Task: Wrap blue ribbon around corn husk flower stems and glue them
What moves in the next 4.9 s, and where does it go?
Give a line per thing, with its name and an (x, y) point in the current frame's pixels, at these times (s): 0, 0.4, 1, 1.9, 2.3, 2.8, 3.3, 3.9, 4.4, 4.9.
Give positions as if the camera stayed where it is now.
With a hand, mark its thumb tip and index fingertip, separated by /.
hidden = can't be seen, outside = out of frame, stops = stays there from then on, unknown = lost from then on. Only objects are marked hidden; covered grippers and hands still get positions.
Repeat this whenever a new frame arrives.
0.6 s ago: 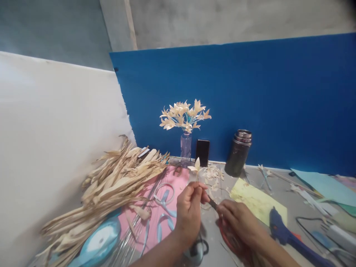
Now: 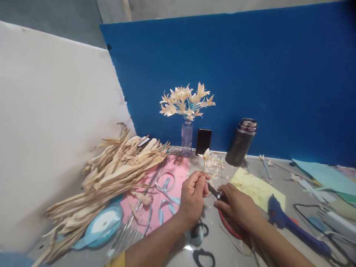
corn husk flower on a thin stem: (206, 157) (209, 165) (212, 170) (210, 175) (224, 197) (209, 175) (208, 174) (229, 192) (235, 198) (269, 173)
left hand: (204, 176)/(210, 182) (218, 187)/(216, 192) (217, 197)/(218, 197) (212, 189)/(212, 203) (225, 205)/(218, 213) (223, 200)/(219, 197) (213, 185)/(213, 201) (231, 207)/(235, 223) (232, 204)/(228, 203) (215, 195)/(216, 202)
right hand: (220, 199)/(219, 195) (226, 182)/(229, 198) (219, 198)/(220, 209) (221, 195)/(218, 203) (225, 188)/(231, 201) (221, 200)/(217, 210) (228, 193)/(226, 205) (222, 200)/(221, 205) (226, 196)/(230, 208) (253, 175)/(252, 179)

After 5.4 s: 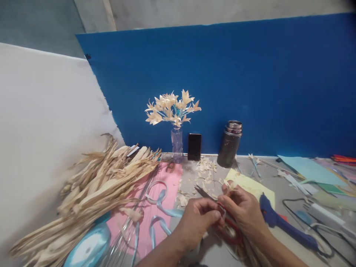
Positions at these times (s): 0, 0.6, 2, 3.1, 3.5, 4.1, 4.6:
corn husk flower on a thin stem: (229, 187) (222, 196) (210, 178) (203, 187) (203, 187) (206, 206) (205, 206)
left hand: (226, 214)/(222, 217) (222, 208)/(223, 214) (207, 192)/(209, 196) (211, 196)/(208, 203) (210, 196)/(210, 204) (212, 206)/(214, 223) (213, 206)/(217, 218)
right hand: (218, 195)/(225, 205) (217, 201)/(221, 221) (210, 202)/(215, 214) (208, 216)/(215, 220) (208, 212)/(211, 218) (216, 214)/(221, 218) (217, 214)/(223, 219)

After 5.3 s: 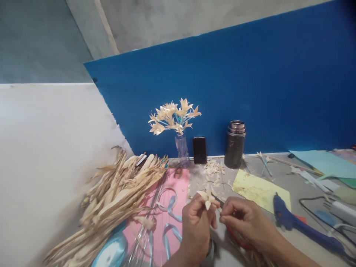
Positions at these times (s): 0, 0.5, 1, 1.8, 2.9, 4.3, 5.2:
corn husk flower on a thin stem: (207, 197) (213, 200) (209, 181) hidden hidden hidden hidden
small corn husk piece: hidden hidden hidden hidden (207, 164) (229, 184) (219, 200)
left hand: (215, 201)/(218, 210) (217, 205)/(221, 212) (202, 191)/(206, 191) (101, 182)/(116, 190) (211, 164)/(208, 162) (235, 185)/(226, 180) (223, 197)/(215, 198)
right hand: (223, 217)/(227, 225) (222, 217)/(222, 223) (221, 216)/(224, 220) (226, 237)/(236, 239) (229, 195)/(235, 209) (236, 181)/(232, 188) (255, 182)/(263, 199)

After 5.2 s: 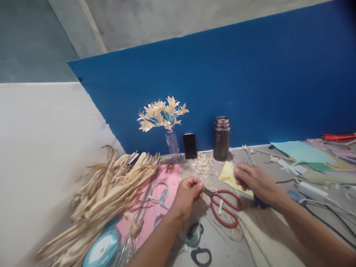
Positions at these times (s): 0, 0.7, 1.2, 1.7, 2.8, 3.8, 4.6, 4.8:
blue hot glue gun: (261, 202) (270, 202) (267, 201) (308, 185) (276, 206) (277, 208) (261, 201) (261, 201)
small corn husk piece: (204, 188) (217, 187) (231, 165) (237, 169) (229, 185) (228, 186) (180, 178) (183, 183)
left hand: (206, 184)/(201, 187) (219, 188)/(213, 191) (232, 161)/(230, 162) (241, 160)/(238, 159) (232, 186)/(223, 188) (231, 187)/(223, 191) (182, 180)/(177, 184) (183, 184)/(178, 187)
right hand: (234, 169)/(240, 183) (272, 206)/(271, 204) (274, 206)/(272, 205) (301, 192)/(293, 191) (281, 224)/(267, 209) (279, 224)/(269, 212) (234, 224)/(235, 231) (213, 224)/(215, 227)

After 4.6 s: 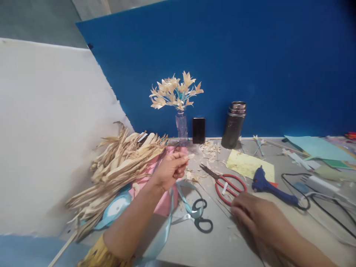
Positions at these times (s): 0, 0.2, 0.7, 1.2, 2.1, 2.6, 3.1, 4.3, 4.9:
corn husk flower on a thin stem: hidden hidden (199, 151) (197, 152) (195, 158) (200, 152) (197, 155) (192, 164) (201, 154)
small corn husk piece: (191, 156) (193, 161) (187, 162) (200, 180) (201, 185) (201, 178) (196, 172) (190, 169) (190, 164)
left hand: (193, 158)/(187, 161) (194, 162)/(188, 165) (189, 163)/(185, 166) (199, 180)/(196, 181) (198, 184)/(197, 185) (198, 172)/(197, 178) (194, 172)/(189, 171) (188, 169)/(185, 168) (191, 162)/(186, 165)
right hand: (237, 203)/(237, 209) (216, 201)/(218, 204) (210, 172)/(211, 178) (204, 179)/(207, 185) (204, 187)/(207, 190) (204, 182)/(210, 187) (205, 181)/(205, 185) (204, 182)/(203, 188) (213, 174)/(211, 177)

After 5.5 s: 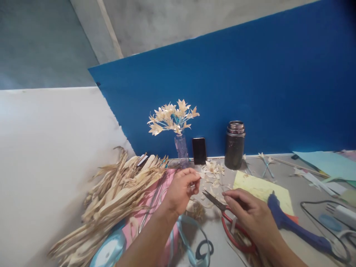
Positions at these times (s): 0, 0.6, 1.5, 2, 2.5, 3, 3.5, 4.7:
corn husk flower on a thin stem: (214, 174) (211, 178) (210, 199) (218, 219) (213, 216) (209, 214) (210, 205) (211, 192)
small corn husk piece: (202, 176) (188, 184) (180, 192) (196, 207) (199, 211) (199, 210) hidden hidden
left hand: (202, 177)/(197, 180) (188, 183)/(186, 190) (178, 194)/(177, 201) (195, 205)/(190, 209) (198, 210)/(194, 213) (196, 211)/(194, 212) (205, 215)/(202, 202) (218, 220)/(218, 224)
right hand: (227, 198)/(223, 199) (225, 199)/(223, 202) (226, 204)/(221, 206) (224, 210)/(217, 214) (222, 211)/(215, 214) (222, 212)/(217, 215) (221, 209)/(218, 213) (222, 202)/(229, 215)

